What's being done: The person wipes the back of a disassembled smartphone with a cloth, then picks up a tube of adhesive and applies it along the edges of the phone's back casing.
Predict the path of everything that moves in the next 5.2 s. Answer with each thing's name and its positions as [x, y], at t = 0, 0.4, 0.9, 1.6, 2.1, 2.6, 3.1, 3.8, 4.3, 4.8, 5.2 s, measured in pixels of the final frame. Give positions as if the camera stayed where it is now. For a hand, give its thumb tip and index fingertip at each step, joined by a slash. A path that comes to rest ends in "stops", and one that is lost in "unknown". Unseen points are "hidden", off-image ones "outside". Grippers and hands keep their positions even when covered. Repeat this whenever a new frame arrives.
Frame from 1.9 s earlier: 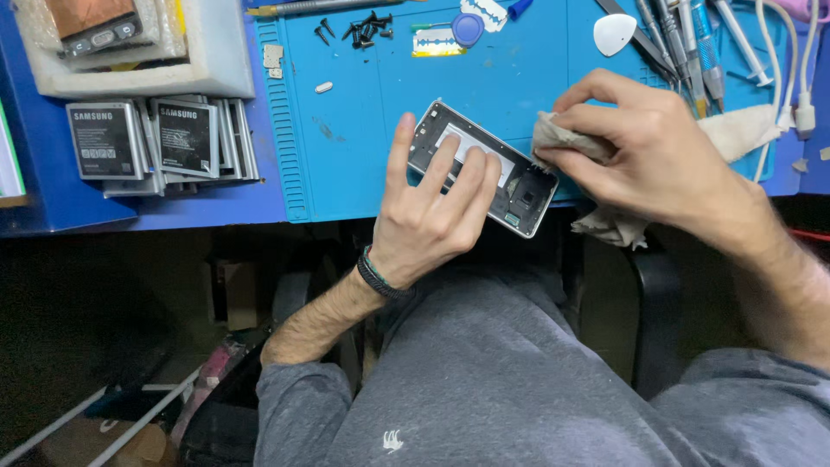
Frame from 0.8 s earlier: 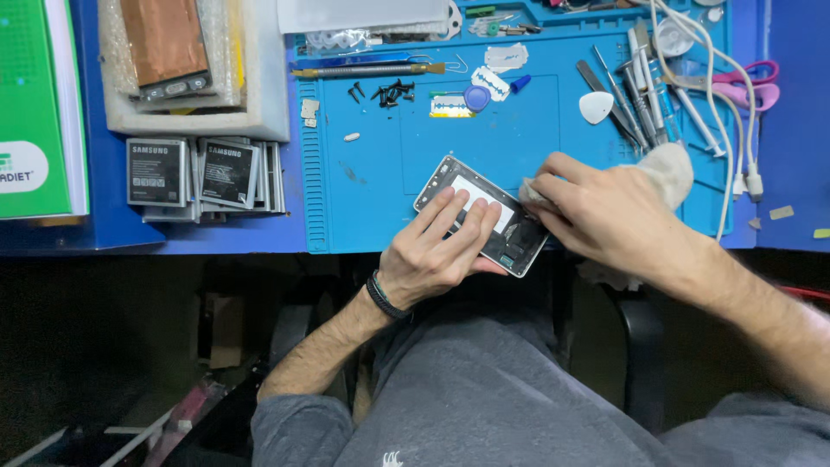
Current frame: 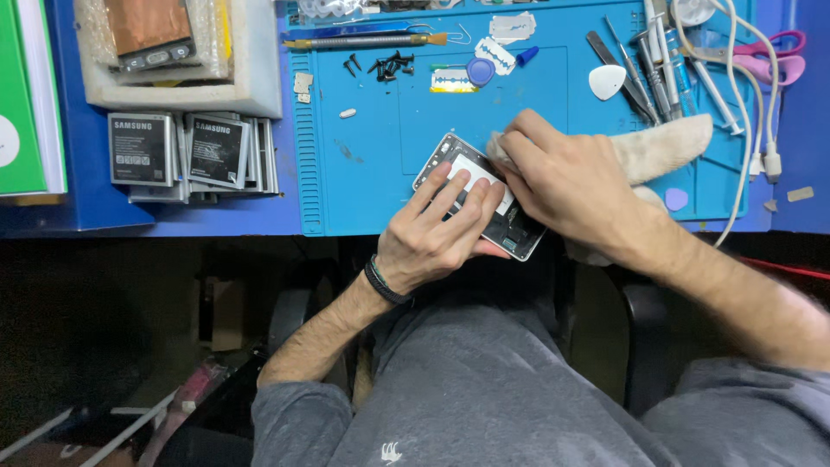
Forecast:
disassembled smartphone: [482, 196] [484, 195] [482, 196] [495, 195] [475, 193] [473, 193] [472, 193] [476, 194] [461, 191] [490, 204] [489, 212]
grey-white cleaning cloth: [645, 152] [689, 166] [665, 152] [638, 184] [701, 152] [692, 145] [691, 136] [619, 164] [599, 163] [692, 138] [676, 135]
left hand: [514, 256]/[501, 185] [516, 255]/[500, 186] [516, 255]/[500, 187] [498, 211]/[514, 195] [521, 238]/[487, 204] [514, 231]/[503, 197] [513, 230]/[504, 197] [474, 232]/[453, 141] [398, 219]/[423, 191] [476, 235]/[489, 220] [480, 233]/[493, 227]
right hand: [496, 163]/[515, 153] [542, 189]/[562, 179] [508, 166]/[530, 159] [621, 142]/[639, 144] [583, 174]/[565, 156] [555, 163]/[555, 152] [541, 160]/[543, 148] [595, 156]/[620, 157] [574, 161]/[598, 155] [534, 150]/[549, 136] [517, 151]/[532, 136]

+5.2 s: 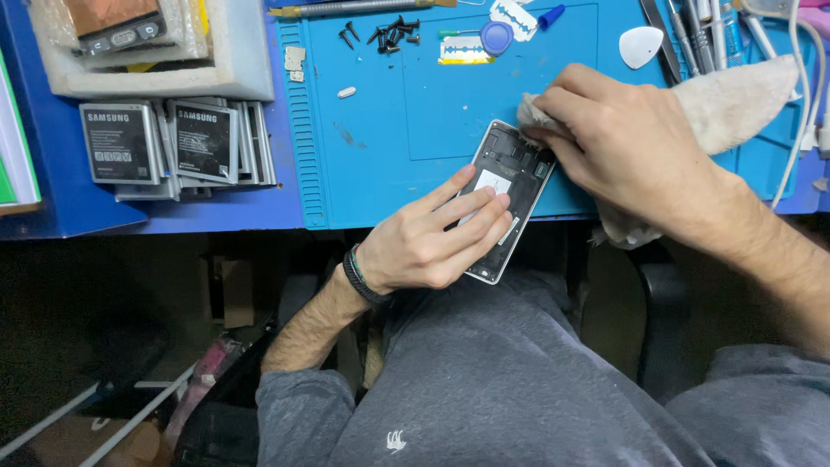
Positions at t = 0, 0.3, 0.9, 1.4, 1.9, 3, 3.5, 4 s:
grey-white cleaning cloth: [720, 110] [688, 100] [677, 102] [679, 101] [677, 97] [681, 99] [698, 103] [711, 99]
right hand: [534, 130]/[551, 113] [516, 118]/[523, 105] [506, 114]/[518, 104] [509, 118]/[521, 104] [506, 119]/[513, 103] [509, 125]/[526, 122] [523, 134]/[530, 115] [537, 135]/[544, 118]

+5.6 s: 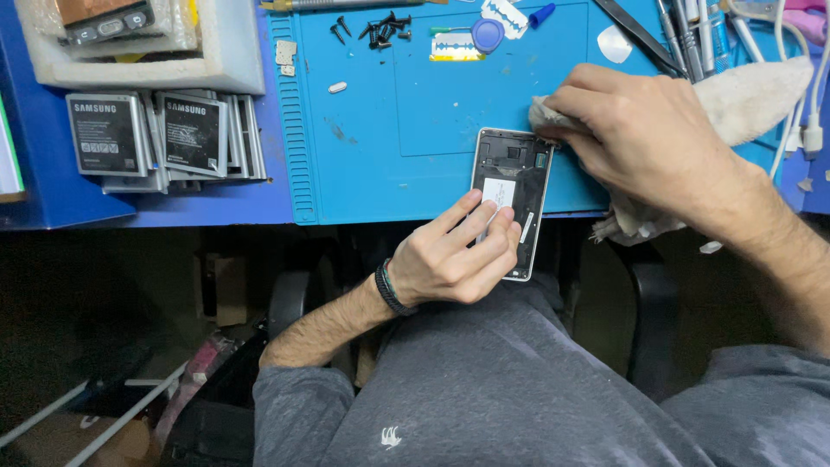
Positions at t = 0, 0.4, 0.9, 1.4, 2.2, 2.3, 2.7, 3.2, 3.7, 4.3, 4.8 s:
disassembled smartphone: [507, 204] [504, 203] [504, 206] [476, 197] [499, 195] stops
grey-white cleaning cloth: [739, 106] [716, 85] [652, 147] [744, 305] [591, 218] [591, 220] [669, 139] [686, 145] [704, 147] [703, 134] [688, 154]
left hand: [512, 234]/[512, 234] [513, 230]/[509, 233] [483, 238]/[505, 220] [477, 227]/[493, 220] [500, 235]/[519, 226] stops
right hand: [554, 126]/[561, 113] [534, 126]/[544, 116] [639, 110]/[643, 105] [723, 203]/[740, 160] [515, 140]/[543, 142] [519, 142]/[549, 141] [504, 126]/[530, 113] [512, 134]/[541, 126] [523, 152]/[549, 140] [534, 168]/[558, 154] [524, 158]/[551, 149]

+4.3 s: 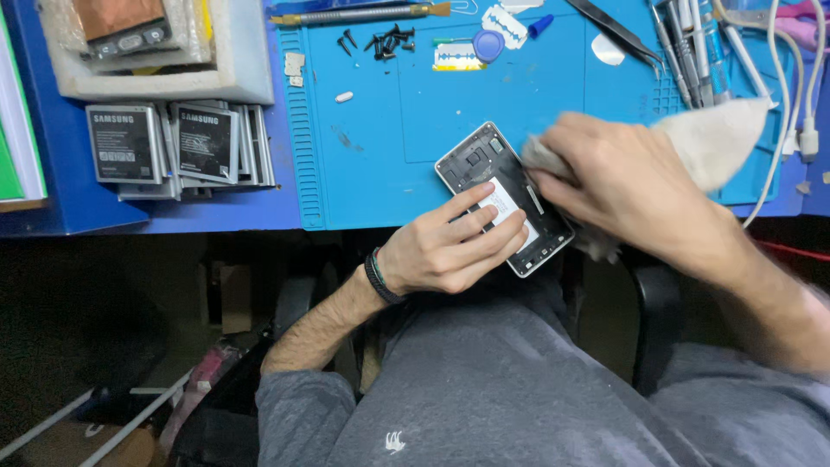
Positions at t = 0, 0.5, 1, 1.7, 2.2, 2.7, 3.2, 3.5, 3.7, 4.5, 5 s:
disassembled smartphone: [504, 198] [509, 205] [505, 203] [493, 193] [491, 197] [486, 197] [491, 199] stops
grey-white cleaning cloth: [700, 143] [687, 162] [698, 163] [722, 146] [644, 115] [686, 125] [681, 134] [698, 137] [711, 143] [671, 127] [619, 168]
left hand: [508, 244]/[525, 234] [507, 244]/[525, 233] [506, 247]/[526, 233] [501, 237]/[527, 216] [501, 236]/[524, 219] [505, 229]/[522, 218] [506, 228]/[523, 219] [506, 227]/[521, 218] [511, 225]/[523, 218] [505, 227]/[521, 218] [504, 225]/[521, 217]
right hand: [537, 176]/[560, 163] [528, 167]/[553, 157] [549, 193]/[574, 185] [554, 178]/[568, 168] [485, 158]/[498, 139] [547, 186]/[550, 155] [535, 178]/[543, 157] [545, 178]/[562, 167] [560, 188]/[577, 173] [520, 173]/[530, 146] [578, 174]/[596, 163]

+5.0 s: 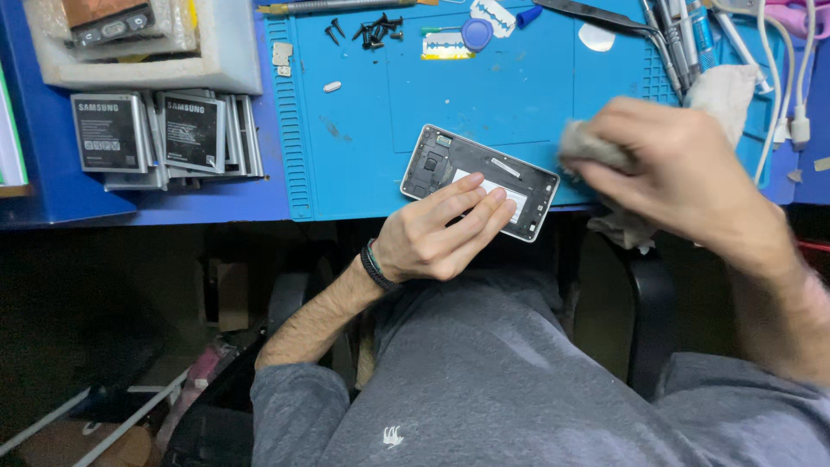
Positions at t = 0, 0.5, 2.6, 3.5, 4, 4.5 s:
disassembled smartphone: [480, 183] [474, 172] [406, 238] stops
grey-white cleaning cloth: [610, 153] [688, 270] [144, 326] [146, 335] [191, 314] [221, 305]
clear spray bottle: hidden hidden [149, 314] [239, 346] hidden hidden
left hand: [493, 211]/[510, 204] [497, 201]/[506, 190] [72, 346]/[107, 337] [75, 364]/[75, 320] [158, 317]/[133, 302] [201, 280]/[204, 269]
right hand: [568, 160]/[586, 149] [726, 318]/[712, 280] [186, 363]/[115, 303] [221, 358]/[227, 335] unknown

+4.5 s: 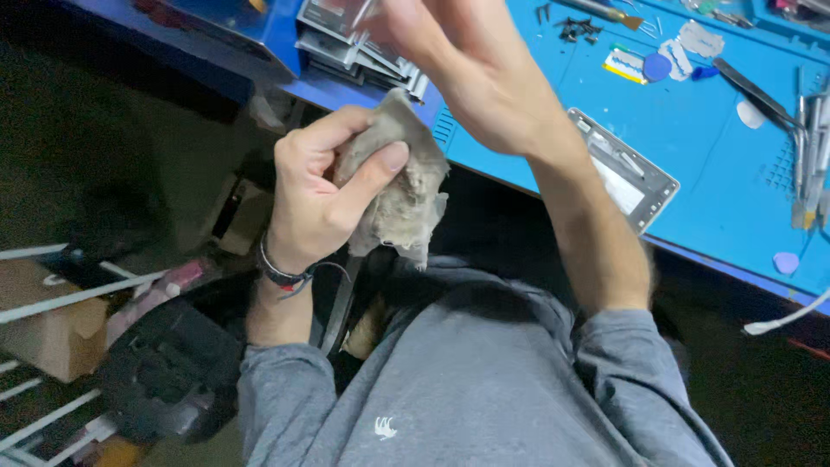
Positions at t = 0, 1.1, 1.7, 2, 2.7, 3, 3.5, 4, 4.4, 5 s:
disassembled smartphone: [620, 173] [620, 173] [627, 171] [626, 169] [618, 165] [622, 167] [625, 159] [627, 162] [612, 157] [627, 161]
grey-white cleaning cloth: [396, 182] [659, 305] [717, 210] [674, 196] [621, 177] [642, 178] [741, 226] [665, 190] [739, 187] [728, 193]
left hand: [400, 151]/[396, 146] [626, 314]/[642, 301] [616, 217]/[635, 128] [602, 207]/[620, 104] [599, 217]/[613, 86] [599, 217]/[610, 94] [588, 207]/[592, 85] [571, 208]/[589, 75] [562, 193]/[581, 75] [564, 186]/[589, 111]
right hand: [438, 54]/[362, 51] [704, 309]/[643, 297] [726, 210]/[708, 203] [703, 242]/[679, 198] [667, 215]/[635, 185] [678, 205]/[646, 182] [744, 194]/[725, 191] [697, 232]/[671, 198] [643, 197]/[627, 178] [623, 196]/[613, 190]

